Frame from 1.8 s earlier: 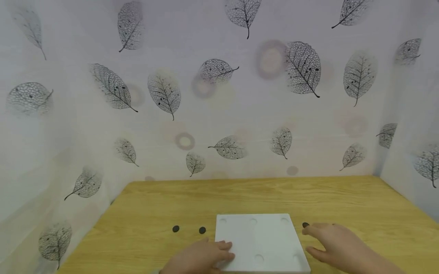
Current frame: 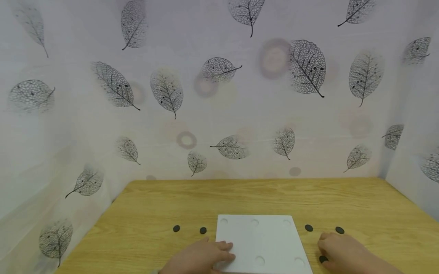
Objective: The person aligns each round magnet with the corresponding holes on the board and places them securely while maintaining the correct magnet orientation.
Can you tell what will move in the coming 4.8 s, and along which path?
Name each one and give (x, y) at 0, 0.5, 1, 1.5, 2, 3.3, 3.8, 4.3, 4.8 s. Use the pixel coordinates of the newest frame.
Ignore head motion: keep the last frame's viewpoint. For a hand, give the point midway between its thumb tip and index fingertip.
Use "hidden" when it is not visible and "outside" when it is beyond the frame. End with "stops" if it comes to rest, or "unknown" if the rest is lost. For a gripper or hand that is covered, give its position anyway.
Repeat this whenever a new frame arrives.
round black magnet: (323, 259) (322, 259) (322, 259) (315, 258) (303, 257) (298, 262) stops
right hand: (325, 262) (325, 262) (324, 262) (318, 262) (305, 262) (301, 265) (301, 264) (301, 264) (304, 261)

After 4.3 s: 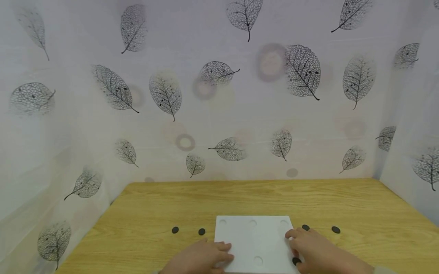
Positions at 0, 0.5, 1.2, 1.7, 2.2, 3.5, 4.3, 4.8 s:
right hand: (299, 263) (302, 261) (320, 251) (331, 249) (332, 247) (338, 231) stops

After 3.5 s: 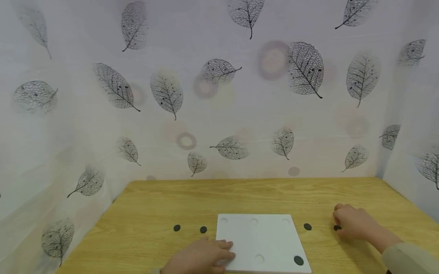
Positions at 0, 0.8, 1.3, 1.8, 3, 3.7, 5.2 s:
round black magnet: (338, 228) (337, 228) (336, 226) (333, 225) (314, 229) (300, 237) (268, 253)
right hand: (340, 230) (342, 229) (340, 228) (336, 227) (317, 232) (302, 241) (271, 255)

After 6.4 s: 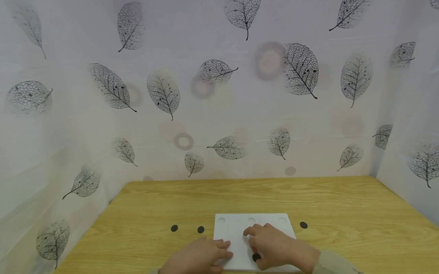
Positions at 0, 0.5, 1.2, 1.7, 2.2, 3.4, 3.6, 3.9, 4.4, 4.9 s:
round black magnet: (304, 225) (304, 225) (304, 225) hidden hidden (304, 226) (304, 227) (304, 227) (295, 221) (284, 219)
right hand: (259, 260) (260, 260) (270, 248) (281, 239) (293, 234) (306, 228) (306, 228) (306, 228) (297, 224) (286, 222)

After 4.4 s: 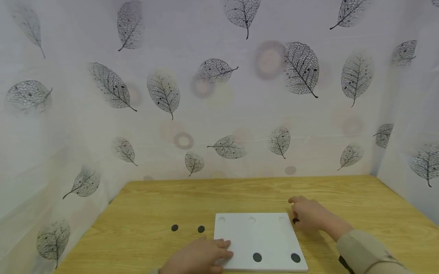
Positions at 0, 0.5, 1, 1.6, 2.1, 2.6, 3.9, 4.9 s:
round black magnet: (296, 221) (285, 218) stops
right hand: (297, 224) (286, 221) (284, 222) (283, 223) (283, 223) (283, 222) (273, 227) (284, 240)

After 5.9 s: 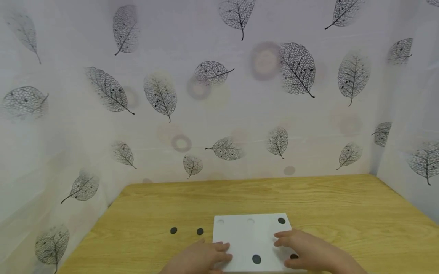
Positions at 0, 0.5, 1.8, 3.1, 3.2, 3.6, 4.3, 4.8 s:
left hand: (229, 270) (229, 270) (229, 270) (206, 232) (204, 232) (199, 235) stops
right hand: (279, 259) (280, 266) (282, 267) stops

